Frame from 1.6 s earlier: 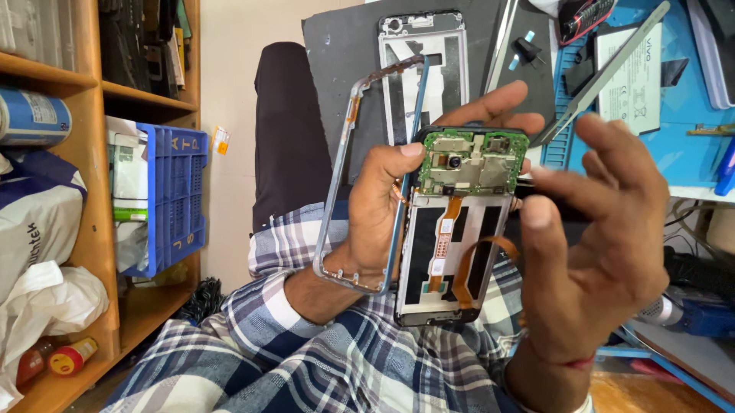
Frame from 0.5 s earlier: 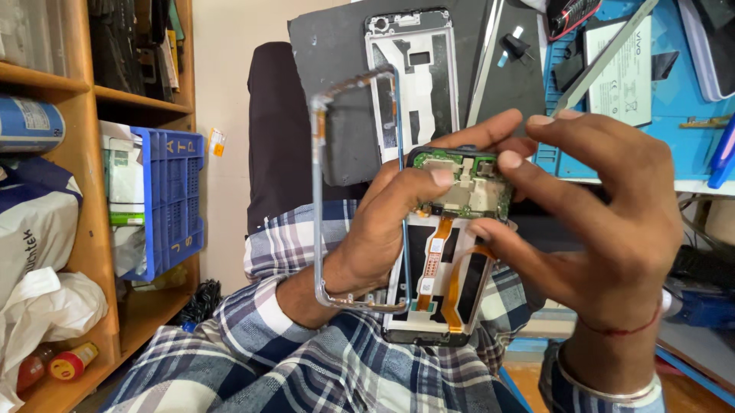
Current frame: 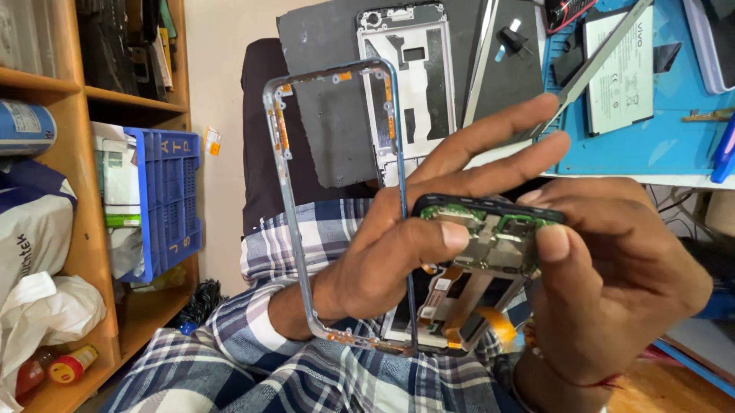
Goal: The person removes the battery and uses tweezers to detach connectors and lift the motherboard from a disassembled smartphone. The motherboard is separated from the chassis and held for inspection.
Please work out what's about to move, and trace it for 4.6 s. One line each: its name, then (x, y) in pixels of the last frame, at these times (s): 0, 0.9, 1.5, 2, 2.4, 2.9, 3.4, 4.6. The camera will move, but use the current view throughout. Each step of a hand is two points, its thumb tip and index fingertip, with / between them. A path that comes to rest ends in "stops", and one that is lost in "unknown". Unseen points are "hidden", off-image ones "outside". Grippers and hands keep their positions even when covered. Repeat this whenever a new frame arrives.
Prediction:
phone chassis with orange flex cables: (465, 281) (471, 285) (493, 255) (501, 257) (506, 260) (464, 278) (452, 264) (463, 257)
blue phone rim frame: (342, 206) (331, 212) (329, 225) (324, 238) (333, 240) (341, 206) (348, 206) (361, 207)
green motherboard: (485, 237) (493, 257) (500, 258) (503, 265) (508, 267) (484, 232) (471, 200) (476, 189)
left hand: (451, 230)/(527, 182) (482, 227)/(551, 185) (491, 245)/(558, 187) (499, 258)/(567, 193) (485, 259)/(552, 198) (461, 224)/(532, 181) (432, 169)/(519, 154) (421, 119)/(528, 138)
right hand: (547, 222)/(546, 217) (555, 247)/(557, 253) (553, 241)/(558, 218) (555, 248)/(559, 210) (551, 245)/(556, 220) (541, 218)/(542, 211) (490, 234)/(549, 175) (475, 227)/(546, 154)

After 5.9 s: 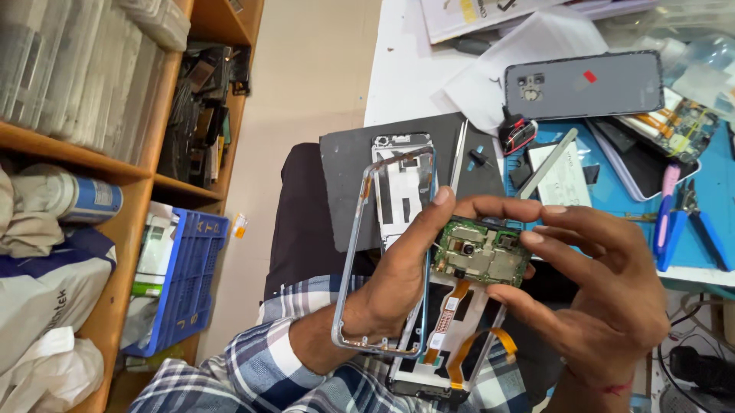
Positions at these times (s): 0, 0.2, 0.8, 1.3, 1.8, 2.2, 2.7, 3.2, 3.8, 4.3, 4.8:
phone chassis with orange flex cables: (456, 310) (461, 318) (456, 311) (450, 312) (456, 319) (458, 317) (479, 330) (491, 329) (473, 338) (423, 315) (402, 300)
blue phone rim frame: (386, 252) (384, 266) (386, 250) (378, 250) (377, 259) (376, 256) (379, 276) (372, 289) (384, 273) (353, 271) (339, 268)
green motherboard: (482, 252) (481, 262) (474, 254) (474, 257) (480, 269) (479, 268) (498, 293) (494, 302) (494, 291) (440, 268) (413, 250)
left hand: (438, 186)/(521, 219) (439, 190)/(519, 230) (445, 196)/(516, 225) (468, 247)/(516, 234) (463, 259)/(520, 235) (465, 262)/(519, 245) (493, 298)/(534, 266) (499, 308)/(538, 278) (482, 284)/(529, 270) (428, 259)/(477, 233) (397, 231)/(443, 226)
right hand: (485, 291)/(534, 236) (483, 291)/(528, 237) (474, 286)/(517, 239) (476, 288)/(515, 244) (518, 276)/(546, 227) (519, 271)/(522, 249) (532, 287)/(527, 257) (534, 303)/(533, 263) (532, 287)/(530, 257) (504, 274)/(504, 247) (411, 288)/(440, 226)

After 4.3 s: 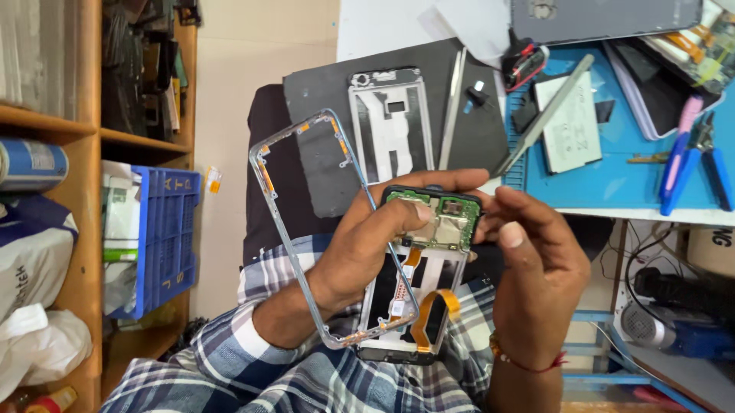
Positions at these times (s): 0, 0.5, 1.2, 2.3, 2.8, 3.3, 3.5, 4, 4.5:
phone chassis with orange flex cables: (417, 275) (392, 259) (390, 253) (387, 248) (387, 237) (378, 231) (383, 209) (386, 256) (273, 206)
blue phone rim frame: (333, 229) (326, 226) (334, 219) (342, 224) (342, 229) (334, 231) (329, 232) (331, 237) (190, 204)
green motherboard: (435, 220) (403, 201) (402, 198) (404, 192) (401, 190) (385, 193) (384, 192) (397, 214) (253, 146)
left hand: (422, 211)/(479, 178) (384, 179)/(438, 171) (351, 139)/(445, 170) (334, 162)/(436, 142) (339, 186)/(433, 149) (315, 194)/(438, 154) (321, 201)/(429, 155) (325, 171)/(444, 178) (139, 116)/(289, 104)
right hand: (508, 224)/(508, 192) (402, 245)/(436, 171) (403, 229)/(426, 179) (386, 242)/(388, 225) (394, 243)/(398, 231) (401, 242)/(409, 243) (389, 242)/(394, 244) (376, 262)/(413, 249) (361, 216)/(392, 155)

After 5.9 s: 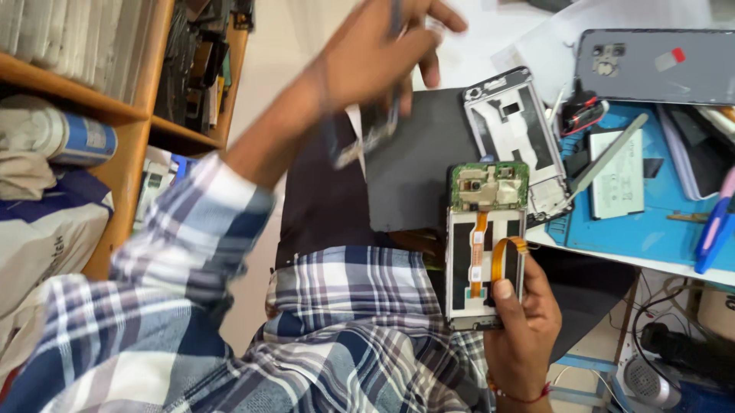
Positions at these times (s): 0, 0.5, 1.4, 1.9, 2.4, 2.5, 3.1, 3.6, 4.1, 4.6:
phone chassis with orange flex cables: (486, 247) (493, 226) (437, 233) (448, 238) (446, 237) (444, 237) (438, 236) (428, 236) (431, 237) (420, 210)
blue phone rim frame: (365, 80) (530, 42) stops
green motherboard: (489, 187) (489, 168) (433, 173) (445, 178) (444, 179) (445, 180) (433, 183) (416, 178) (376, 158) (336, 137)
right hand: (502, 281)/(506, 244) (498, 268)/(509, 234) (458, 266)/(473, 230) (459, 273)/(481, 237) (457, 273)/(481, 235) (456, 273)/(479, 236) (453, 268)/(475, 233) (444, 264)/(465, 225) (444, 269)/(463, 229) (432, 242)/(454, 200)

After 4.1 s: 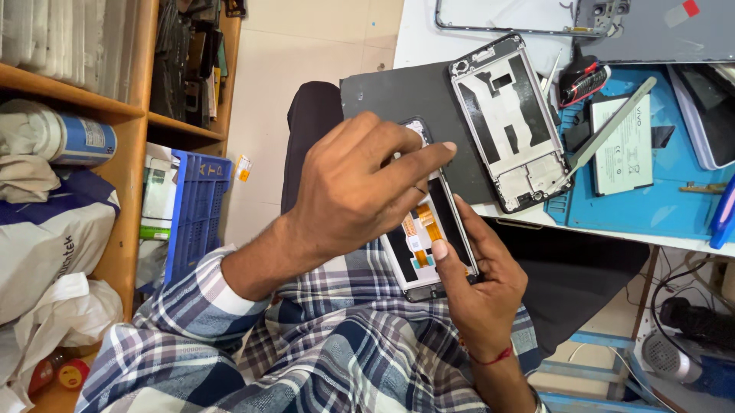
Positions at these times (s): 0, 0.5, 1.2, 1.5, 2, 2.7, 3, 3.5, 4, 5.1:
phone chassis with orange flex cables: (420, 212) (406, 183) (405, 137) (419, 135) (433, 140) stops
green motherboard: (358, 129) (314, 108) (351, 129) (365, 133) (333, 124) (536, 313) (559, 257) (672, 215) (581, 205) (574, 208)
bare silver and black phone chassis: (509, 124) (509, 124) (509, 124) (509, 124) (523, 121) (659, 281) (585, 244) (565, 247) (541, 264) (537, 266)
left hand: (423, 168)/(443, 145) (320, 99)/(312, 67) (347, 115)/(345, 101) (361, 118)/(357, 102) (316, 104)/(315, 91) (563, 299)/(532, 284) (576, 252)/(563, 251) (539, 235)/(513, 130) (528, 225)/(533, 166) (530, 216)/(542, 159)
right hand: (438, 245)/(458, 204) (425, 218)/(448, 173) (413, 177)/(455, 141) (432, 171)/(467, 136) (538, 157)/(581, 143) (638, 243)/(672, 192) (618, 267)/(656, 215) (684, 249)/outside (596, 247)/(666, 193) (580, 245)/(656, 199)

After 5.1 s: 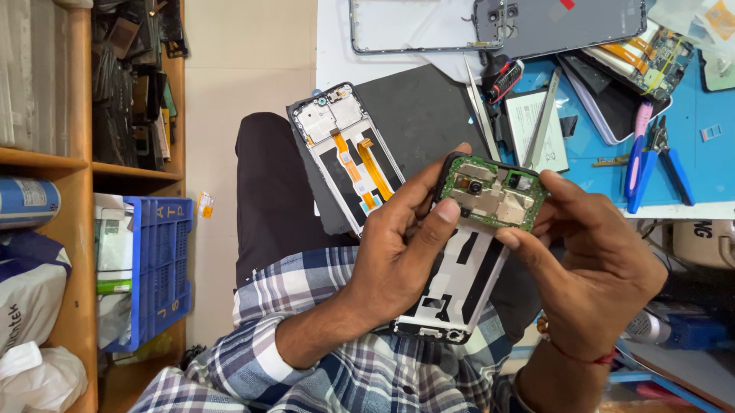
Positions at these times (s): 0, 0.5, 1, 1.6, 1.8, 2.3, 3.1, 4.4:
green motherboard: (491, 194) (482, 203) (489, 208) (497, 214) (497, 216) (505, 230) (509, 237) (513, 226)
bare silver and black phone chassis: (465, 250) (459, 261) (466, 262) (474, 269) (474, 272) (470, 294) (469, 306) (475, 294)
left hand: (451, 206)/(460, 155) (451, 213)/(466, 171) (456, 218)/(469, 176) (459, 225)/(469, 179) (455, 225)/(466, 179) (449, 219)/(479, 182) (450, 214)/(486, 196) (449, 219)/(480, 186)
right hand: (504, 226)/(555, 175) (485, 241)/(533, 188) (492, 247)/(546, 192) (508, 257)/(530, 234) (500, 263)/(519, 242) (512, 277)/(527, 254) (538, 298)/(547, 273) (542, 266)/(572, 255)

